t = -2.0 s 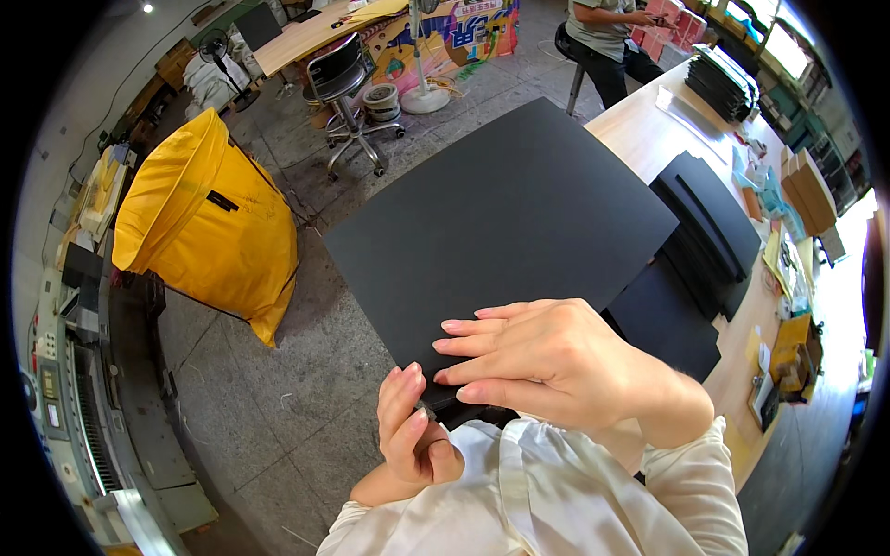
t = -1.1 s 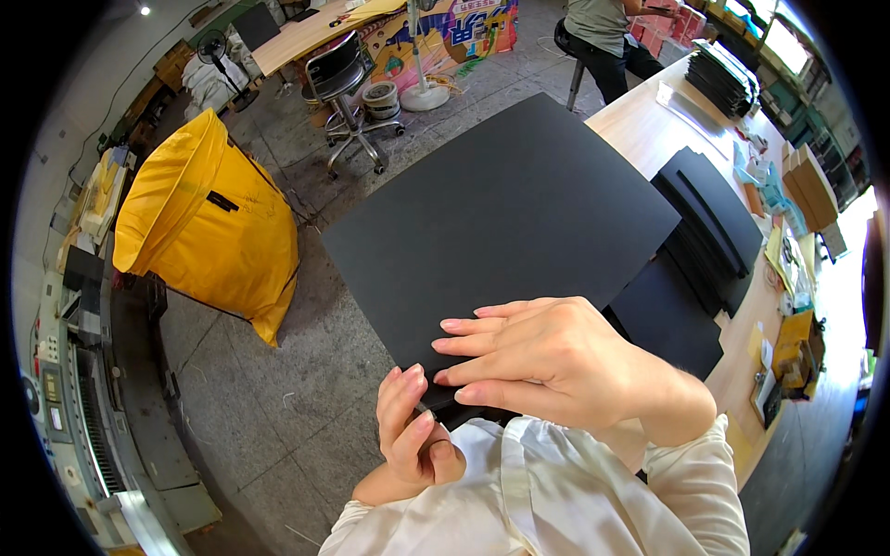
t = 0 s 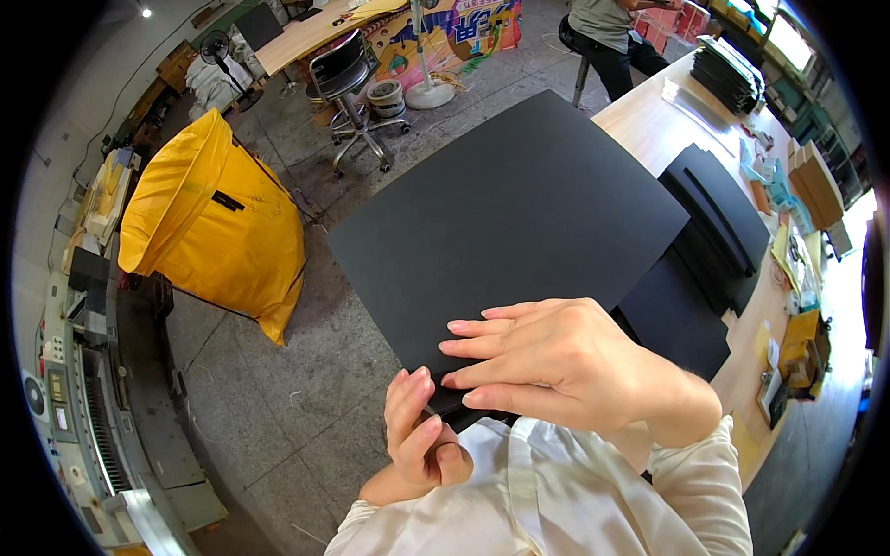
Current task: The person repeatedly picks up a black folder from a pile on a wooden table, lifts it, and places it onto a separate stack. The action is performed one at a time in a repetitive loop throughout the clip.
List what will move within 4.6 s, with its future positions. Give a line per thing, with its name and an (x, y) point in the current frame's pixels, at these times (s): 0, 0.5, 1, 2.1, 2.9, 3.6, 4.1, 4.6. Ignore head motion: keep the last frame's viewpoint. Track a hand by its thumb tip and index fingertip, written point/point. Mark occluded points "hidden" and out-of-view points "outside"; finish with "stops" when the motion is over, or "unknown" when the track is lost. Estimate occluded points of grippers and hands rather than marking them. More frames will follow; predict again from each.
thin batch of black sheets: (506, 234) (508, 234) (509, 232) (508, 234) (756, 402) (707, 477) (691, 469) (713, 526)
left hand: (438, 449)/(425, 415) (438, 452)/(415, 412) (438, 449)/(425, 415) (439, 447)/(424, 418) (523, 523)/(525, 514) (633, 461)/(649, 464) (600, 449)/(616, 450) (442, 443)/(450, 443)

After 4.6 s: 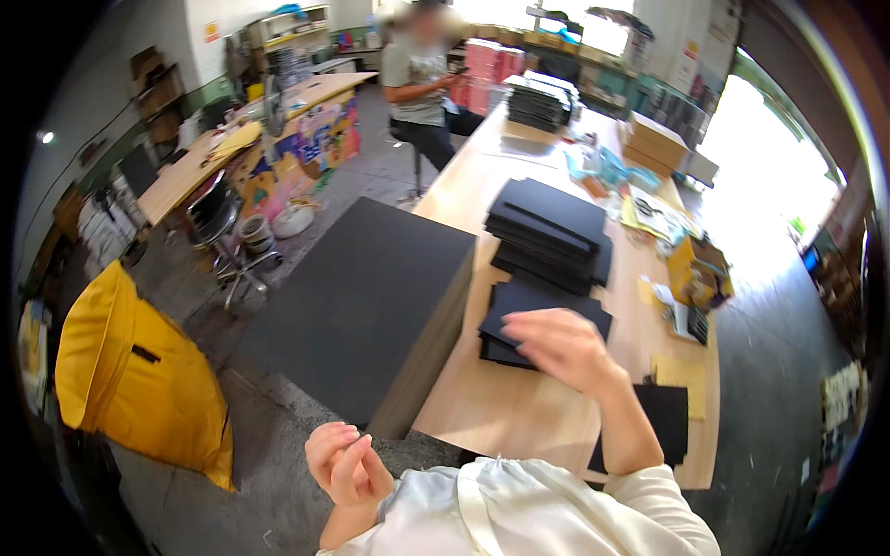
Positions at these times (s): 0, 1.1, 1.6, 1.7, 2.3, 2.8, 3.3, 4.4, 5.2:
thin batch of black sheets: (355, 299) (355, 299) (356, 307) (356, 308) (357, 306) (357, 306) (358, 305) (576, 358) (652, 411)
left hand: (364, 447)/(365, 440) (372, 451)/(348, 426) (376, 455)/(345, 421) (378, 455)/(347, 422) (381, 456)/(354, 426) (380, 456)/(353, 427) (379, 456)/(354, 427) (516, 475)/(522, 467) (572, 406)/(579, 400)
right hand: (531, 350)/(521, 334) (371, 408)/(356, 392) stops

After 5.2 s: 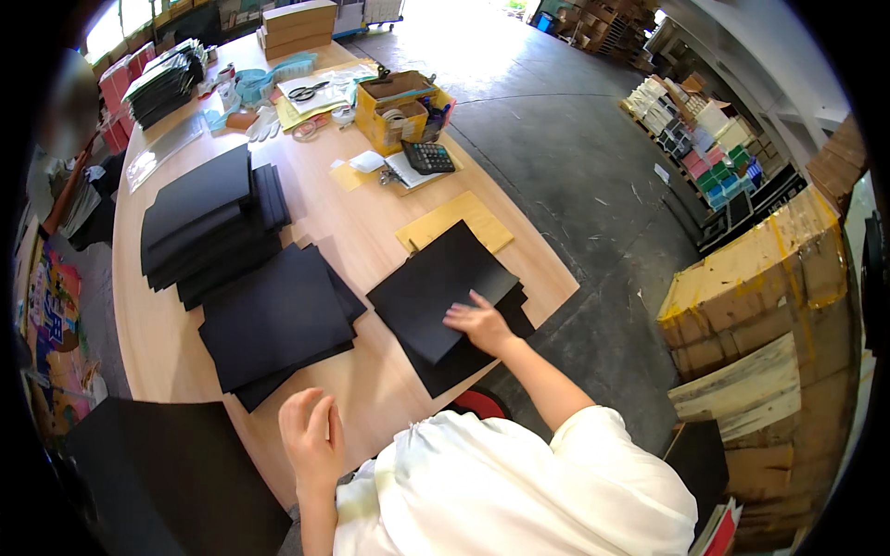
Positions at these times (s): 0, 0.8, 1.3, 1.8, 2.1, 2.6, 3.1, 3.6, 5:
thin batch of black sheets: (442, 288) (442, 294) (449, 317) (467, 326) (461, 319) (443, 324) (451, 343) (446, 368) (266, 329)
left hand: (333, 411)/(331, 402) (422, 358)/(422, 337) (396, 324)/(370, 312) (418, 337)/(400, 318) (402, 358)/(376, 345) (388, 363)/(361, 345) (387, 375)/(370, 369) (387, 399)/(367, 397) (245, 382)/(213, 379)
right hand: (467, 320)/(448, 314) (486, 260)/(491, 245) (491, 274)/(497, 265) (508, 303)/(512, 284) (519, 302)/(529, 272) (485, 320)/(488, 297) (488, 328)/(495, 319) (495, 331)/(490, 330) (315, 310)/(319, 265)

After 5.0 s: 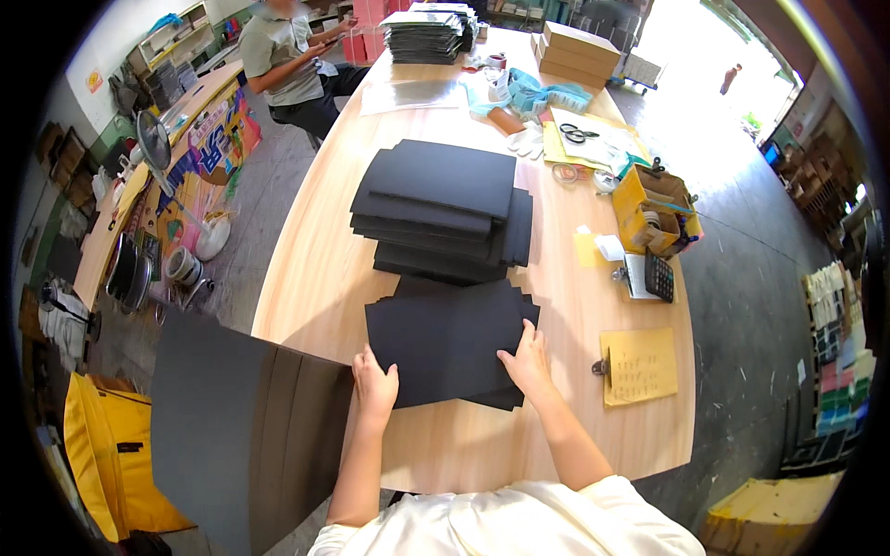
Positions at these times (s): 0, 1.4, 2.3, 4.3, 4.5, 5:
thin batch of black sheets: (206, 424) (206, 424) (192, 443) (183, 451) stops
left hand: (394, 367)/(364, 343) outside/(232, 542) outside/(228, 552) outside/(240, 555) stops
right hand: (501, 355)/(529, 320) (242, 546)/(229, 536) (227, 543)/(229, 534) stops

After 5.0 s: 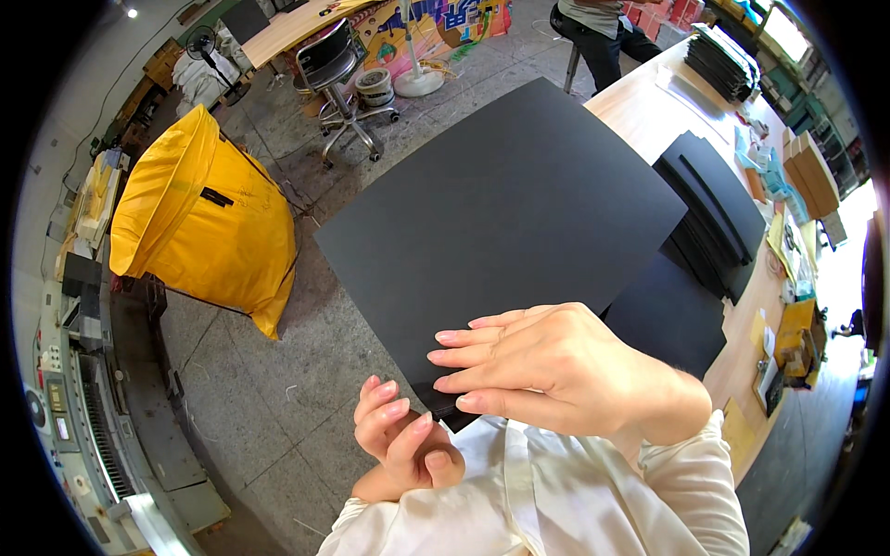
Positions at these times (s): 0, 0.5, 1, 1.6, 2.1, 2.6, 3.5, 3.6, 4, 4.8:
thin batch of black sheets: (501, 224) (503, 224) (502, 222) (520, 223) (641, 321) (670, 462) (646, 457) stops
left hand: (432, 458)/(428, 416) (430, 458)/(429, 421) (434, 456)/(433, 419) (421, 412)/(414, 411) (430, 478)/(414, 474) (416, 449)/(425, 452) (363, 449)/(356, 441) (369, 443)/(363, 433) (426, 432)/(424, 390) (436, 438)/(439, 424)
right hand: (474, 400)/(460, 383) (475, 400)/(461, 384) (476, 397)/(460, 383) (469, 419)/(455, 383) (690, 402)/(702, 378) (637, 493)/(647, 468) (481, 420)/(452, 387) (478, 417)/(453, 386) (472, 399)/(454, 380) (469, 399)/(458, 385)

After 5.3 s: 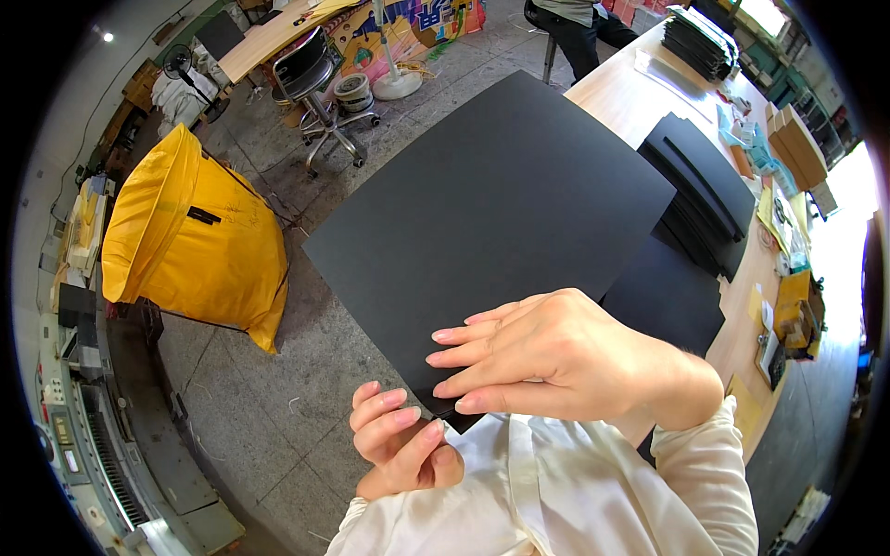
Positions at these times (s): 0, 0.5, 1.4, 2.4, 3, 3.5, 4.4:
thin batch of black sheets: (489, 222) (490, 220) (497, 224) (758, 426) (702, 438) (737, 512) hidden
left hand: (440, 441)/(442, 427) (429, 455)/(425, 435) (432, 448)/(436, 429) (558, 502)/(545, 493) (546, 489)/(541, 493) (397, 449)/(383, 440) (449, 436)/(430, 402)
right hand: (474, 401)/(463, 388) (473, 400)/(465, 391) (477, 402)/(473, 394) (738, 458)/(755, 435) (676, 470)/(673, 447) (526, 415)/(501, 392) (471, 403)/(453, 378)

